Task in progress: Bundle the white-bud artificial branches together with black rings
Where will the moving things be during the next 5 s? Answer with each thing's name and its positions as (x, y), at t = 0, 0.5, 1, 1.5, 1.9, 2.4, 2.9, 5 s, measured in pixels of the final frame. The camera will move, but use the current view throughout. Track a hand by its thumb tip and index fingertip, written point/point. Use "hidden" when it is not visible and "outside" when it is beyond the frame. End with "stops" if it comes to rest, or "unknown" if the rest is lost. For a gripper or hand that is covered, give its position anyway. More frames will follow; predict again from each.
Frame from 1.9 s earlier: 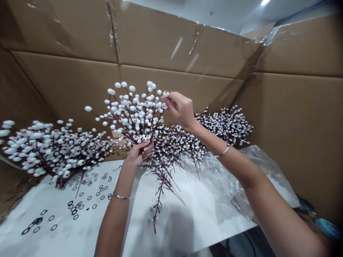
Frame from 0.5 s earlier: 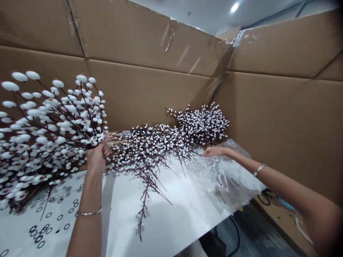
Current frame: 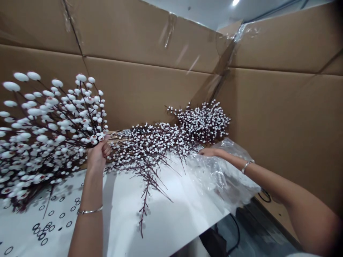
bunch of white-bud branches: (67, 118) (66, 119) (68, 118) (68, 119) (76, 118) (102, 118) (114, 119) (100, 107)
white-bud branch: hidden hidden (210, 124) (207, 119) (191, 110) (147, 110) (141, 113) hidden
left hand: (112, 138)/(102, 144) (111, 137)/(103, 143) (111, 138)/(104, 143) (111, 138)/(103, 144) (115, 136)/(108, 144) (129, 136)/(132, 139) (134, 138)/(138, 142) (130, 137)/(122, 148)
right hand: (201, 158)/(201, 159) (199, 159)/(199, 161) (205, 132)/(204, 133) (202, 125)/(201, 127) (186, 120)/(186, 119) (144, 125)/(146, 127) (136, 131)/(141, 131) unknown

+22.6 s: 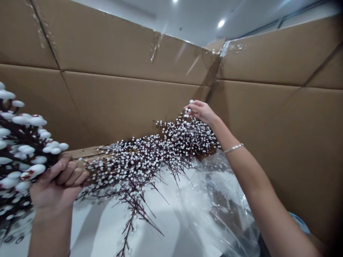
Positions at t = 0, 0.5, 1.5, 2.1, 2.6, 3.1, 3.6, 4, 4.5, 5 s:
bunch of white-bud branches: (24, 144) (18, 145) (6, 149) outside outside (55, 136) (55, 138) (27, 139) (54, 130) (94, 130)
white-bud branch: (186, 116) (178, 128) (179, 144) (171, 117) (149, 122) (120, 142) (122, 134) (156, 110) (144, 126) (138, 124)
left hand: (66, 166)/(59, 171) (67, 166)/(58, 170) (53, 168)/(50, 171) (45, 169)/(40, 172) (74, 159)/(66, 169) (115, 154)/(115, 152) (116, 152)/(114, 154) (99, 152)/(93, 157) (108, 153)/(107, 154) (124, 160)/(126, 160)
right hand: (189, 107)/(189, 107) (181, 120)/(177, 117) (188, 154)/(184, 150) (174, 123)/(177, 123) (157, 132)/(159, 131) (128, 151)/(129, 151) (128, 149)/(131, 149) (150, 122)/(151, 119) (134, 136)/(139, 133) (131, 137)/(134, 133)

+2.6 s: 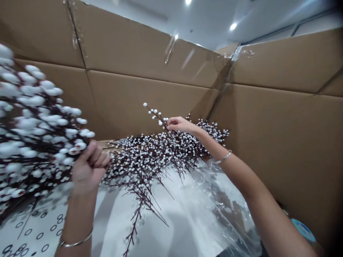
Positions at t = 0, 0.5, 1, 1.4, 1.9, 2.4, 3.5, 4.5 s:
bunch of white-bud branches: (40, 121) (82, 126) (82, 127) (62, 126) (82, 120) (113, 123) (102, 121) (102, 124)
white-bud branch: (160, 120) (134, 136) (137, 129) (169, 109) (157, 123) (152, 120) (138, 111) (129, 118)
left hand: (100, 146)/(91, 154) (130, 146)/(129, 145) (130, 145)/(128, 147) (116, 143)/(110, 148) (124, 144)/(122, 146) (138, 152)/(138, 153) (132, 148)/(128, 152) (133, 151)/(132, 153)
right hand: (167, 129)/(169, 129) (141, 144)/(141, 145) (142, 142)/(144, 143) (163, 119)/(163, 117) (148, 131)/(151, 129) (145, 132)/(147, 129) (136, 140)/(138, 138) (132, 150)/(137, 153)

